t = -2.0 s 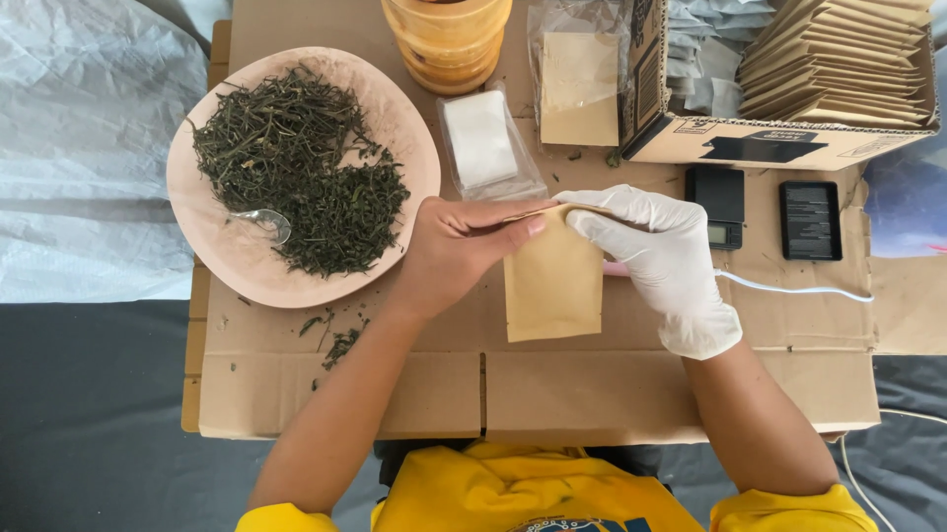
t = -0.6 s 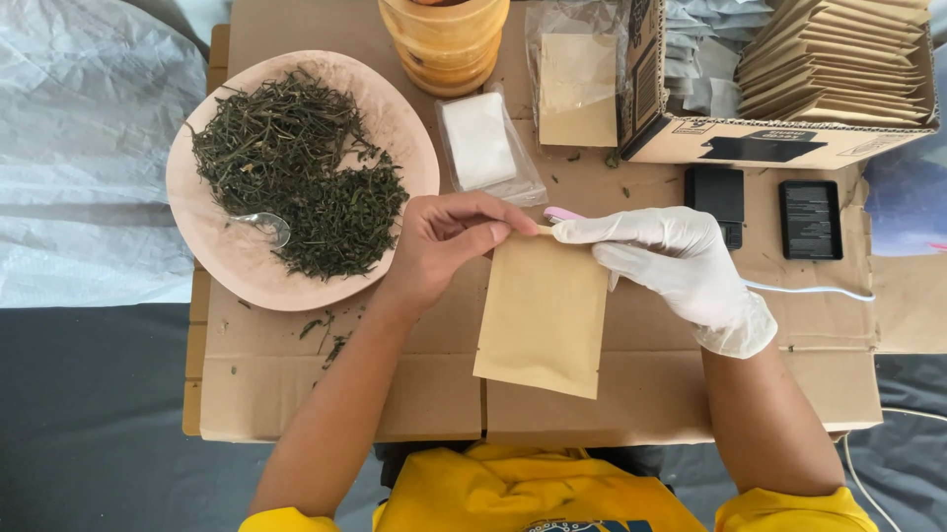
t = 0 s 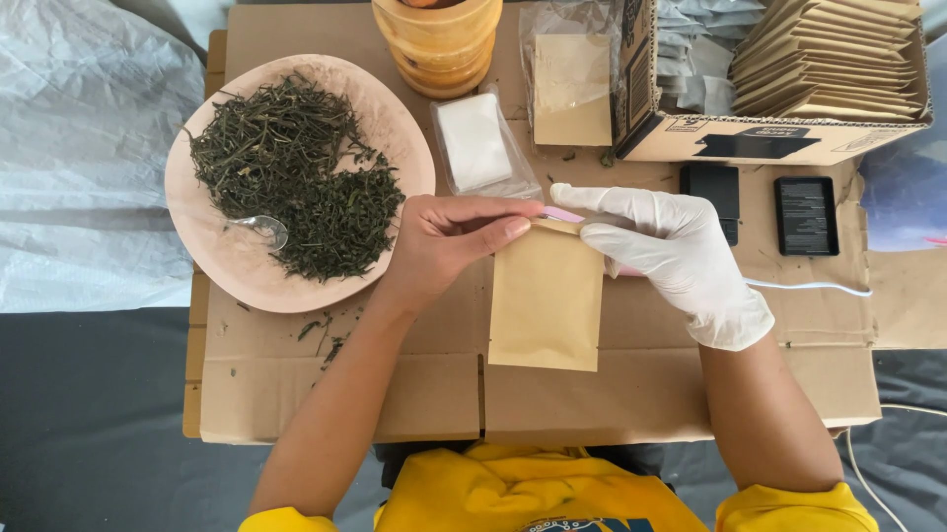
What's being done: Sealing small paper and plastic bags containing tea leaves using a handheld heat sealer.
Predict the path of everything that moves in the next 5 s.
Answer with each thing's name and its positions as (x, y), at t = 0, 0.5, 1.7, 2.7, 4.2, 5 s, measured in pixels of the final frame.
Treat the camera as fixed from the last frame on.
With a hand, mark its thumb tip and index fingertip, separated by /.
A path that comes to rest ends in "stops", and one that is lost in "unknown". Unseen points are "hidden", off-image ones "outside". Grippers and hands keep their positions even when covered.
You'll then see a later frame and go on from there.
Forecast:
small kraft paper pouch: (547, 296) (535, 278) (546, 266) (548, 277) (546, 279) (547, 287)
left hand: (526, 224)/(538, 204) (533, 218)/(541, 211) (544, 227)/(546, 213) (536, 232)/(540, 221) (541, 226)/(540, 227) (540, 230)/(539, 239)
right hand: (583, 232)/(578, 193) (553, 237)/(542, 198) (550, 232)/(554, 203) (560, 235)/(563, 218) (550, 221)/(555, 212) (545, 226)/(549, 220)

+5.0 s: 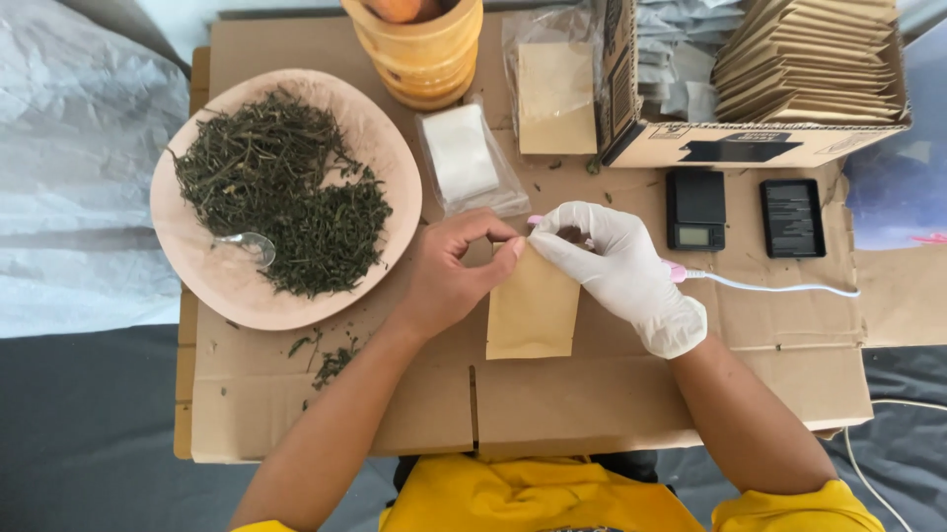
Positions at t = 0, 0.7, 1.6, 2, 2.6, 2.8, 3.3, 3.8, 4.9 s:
small kraft paper pouch: (533, 299) (531, 299) (518, 293) (525, 293) (520, 301) (493, 266) (506, 298) (508, 267) (478, 229)
left hand: (523, 243)/(522, 252) (520, 241)/(521, 251) (504, 231)/(501, 241) (505, 235)/(488, 254) (515, 234)/(533, 232) (511, 218)/(543, 212) (533, 255)/(527, 247) (516, 232)/(516, 221) (477, 196)/(470, 186)
right hand: (530, 237)/(534, 231) (526, 230)/(532, 232) (536, 226)/(537, 227) (537, 223)/(541, 229) (535, 247)/(525, 224) (555, 238)/(556, 226) (545, 249)/(545, 238) (553, 230)/(555, 226) (538, 283)/(543, 208)

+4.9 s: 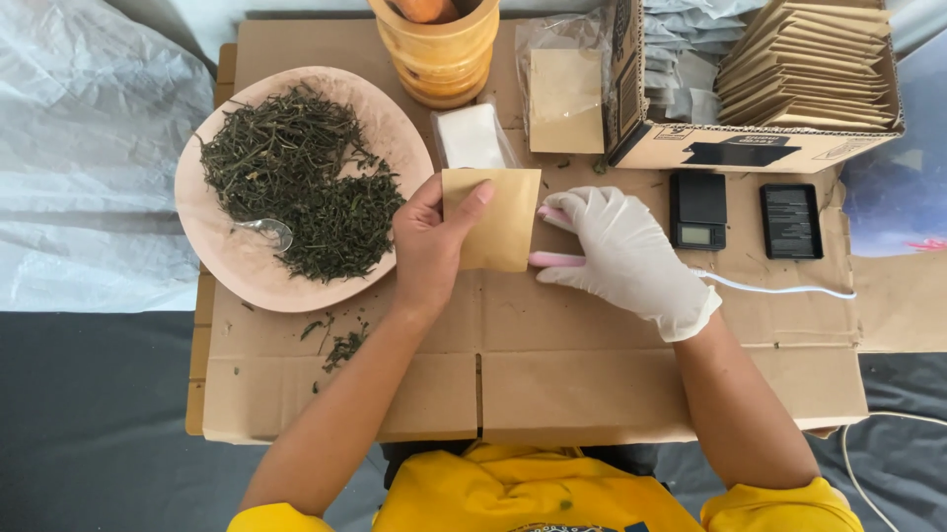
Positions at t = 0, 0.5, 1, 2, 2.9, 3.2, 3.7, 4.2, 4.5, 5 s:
small kraft paper pouch: (491, 219) (507, 231) (542, 265) (535, 277) (514, 278) (516, 301) (576, 170) (531, 175) (527, 175) (536, 165)
pink handheld heat sealer: (592, 251) (640, 188) (609, 235) (613, 241) (623, 247) (610, 269) (664, 207) (613, 240) stops
left hand: (491, 186)/(485, 178) (496, 193)/(492, 183) (545, 225)/(542, 214) (533, 221)/(528, 222) (523, 225)/(511, 227) (541, 258)/(534, 258) (533, 222)/(535, 203) (520, 217)/(522, 226) (552, 256)/(559, 255) (547, 240)/(565, 255)
right hand: (545, 276)/(552, 204) (595, 181)/(607, 139) (548, 255)/(554, 196) (550, 252)/(558, 225) (570, 271)/(566, 233) (553, 295)/(550, 257) (631, 173)/(619, 174) (568, 246)/(574, 231) (562, 244)/(569, 233) (564, 237)/(574, 230)

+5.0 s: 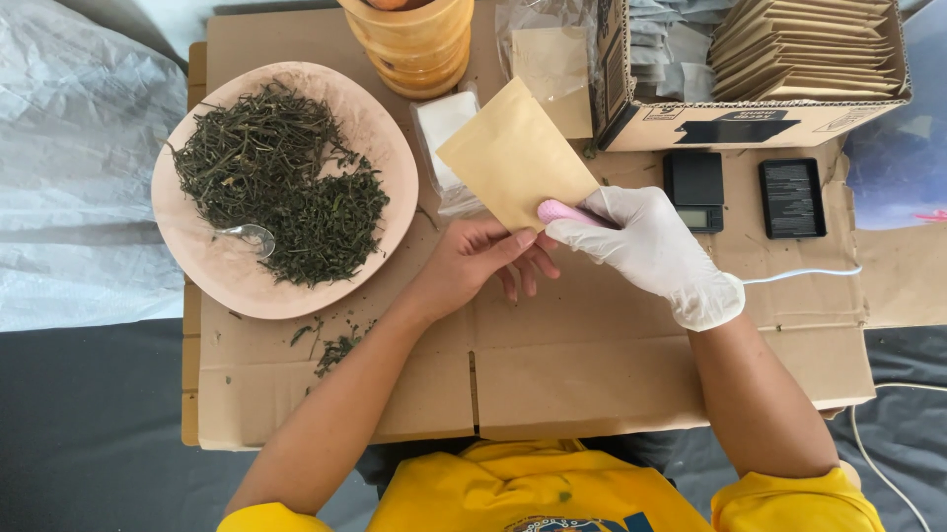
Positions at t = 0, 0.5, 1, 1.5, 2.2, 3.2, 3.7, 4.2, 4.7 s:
small kraft paper pouch: (518, 157) (519, 158) (505, 156) (498, 161) (489, 187) (491, 175) stops
pink handheld heat sealer: (598, 228) (592, 231) (604, 222) (610, 212) (632, 165) (580, 232) (588, 218) (608, 205) (602, 226)
left hand: (533, 235)/(553, 249) (529, 231)/(543, 257) (526, 229)/(538, 257) (529, 232)/(541, 257) (525, 247)/(539, 266) (523, 235)/(536, 270) (525, 234)/(542, 252) (531, 244)/(551, 259) (531, 235)/(555, 246)
right hand: (553, 229)/(563, 221) (533, 235)/(547, 235) (559, 203)/(561, 210) (569, 178)/(569, 204) (586, 152)/(616, 133) (532, 237)/(540, 209) (539, 219)/(561, 191) (572, 175)/(573, 172) (554, 212)/(543, 207)

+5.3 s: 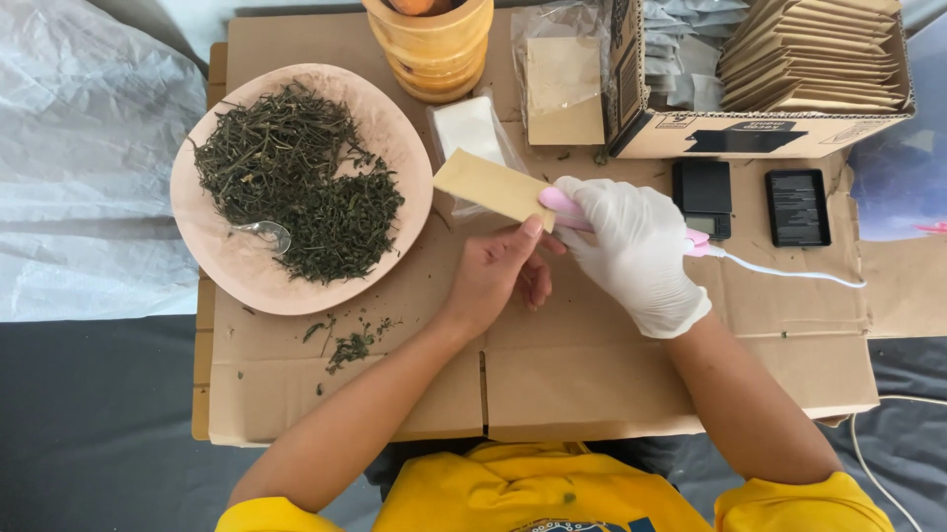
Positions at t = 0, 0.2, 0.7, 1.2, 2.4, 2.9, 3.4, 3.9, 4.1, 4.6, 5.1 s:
small kraft paper pouch: (496, 189) (492, 190) (485, 188) (487, 193) (507, 202) (471, 181) (473, 181) (483, 183) (475, 186) stops
pink handheld heat sealer: (614, 222) (612, 219) (605, 222) (608, 216) (629, 190) (600, 202) (596, 202) (594, 216) (593, 214) (588, 216) (585, 213)
left hand: (537, 220)/(563, 252) (544, 220)/(562, 250) (538, 219)/(560, 257) (538, 237)/(556, 266) (544, 257)/(552, 285) (522, 220)/(544, 247) (523, 216)/(545, 241) (523, 215)/(551, 240) (518, 209)/(549, 239) (517, 207)/(550, 239) (522, 216)/(537, 252)
right hand: (557, 231)/(564, 204) (559, 229)/(561, 187) (557, 239)/(551, 195) (554, 217)/(561, 177) (572, 167)/(594, 148) (541, 212)/(564, 159) (555, 222)/(560, 148) (559, 231)/(545, 181) (556, 231)/(541, 179) (555, 233)/(531, 185) (546, 226)/(536, 178)

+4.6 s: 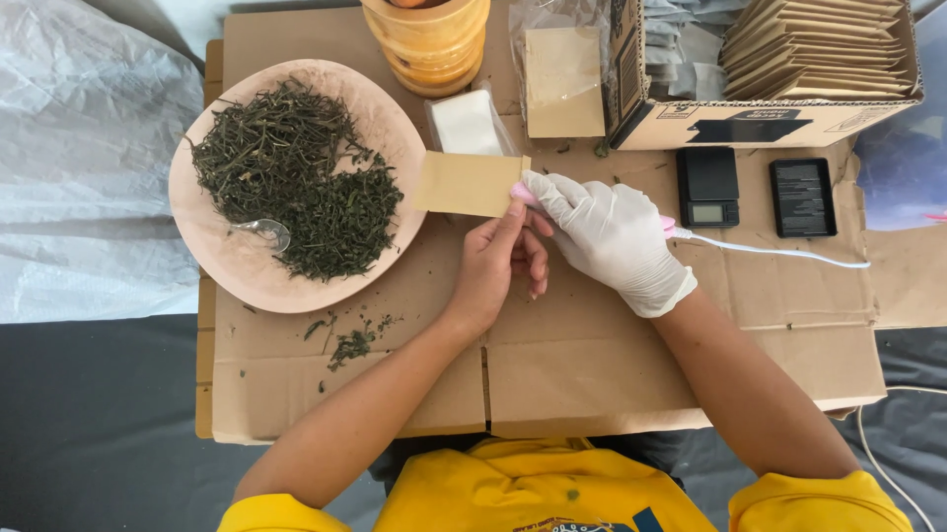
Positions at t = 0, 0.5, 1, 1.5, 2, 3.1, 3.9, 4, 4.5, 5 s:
small kraft paper pouch: (471, 185) (471, 181) (489, 186) (466, 183) (470, 183) (502, 207) (509, 184) (508, 191) (516, 225) (515, 243)
pink handheld heat sealer: (589, 210) (586, 207) (595, 193) (594, 190) (592, 207) (610, 175) (608, 191) stops
left hand: (517, 202)/(551, 234) (522, 212)/(537, 248) (536, 233)/(548, 271) (519, 213)/(547, 245) (524, 212)/(547, 245) (554, 256)/(567, 298) (516, 225)/(520, 273) (505, 222)/(515, 272) (533, 230)/(536, 214) (506, 199)/(503, 210)
right hand: (556, 227)/(531, 180) (546, 221)/(536, 172) (555, 194)/(555, 151) (554, 199)/(563, 132) (549, 223)/(539, 179) (557, 163)/(579, 129) (559, 197)/(555, 192) (556, 194)/(557, 193) (543, 207)/(540, 202) (552, 199)/(553, 192)

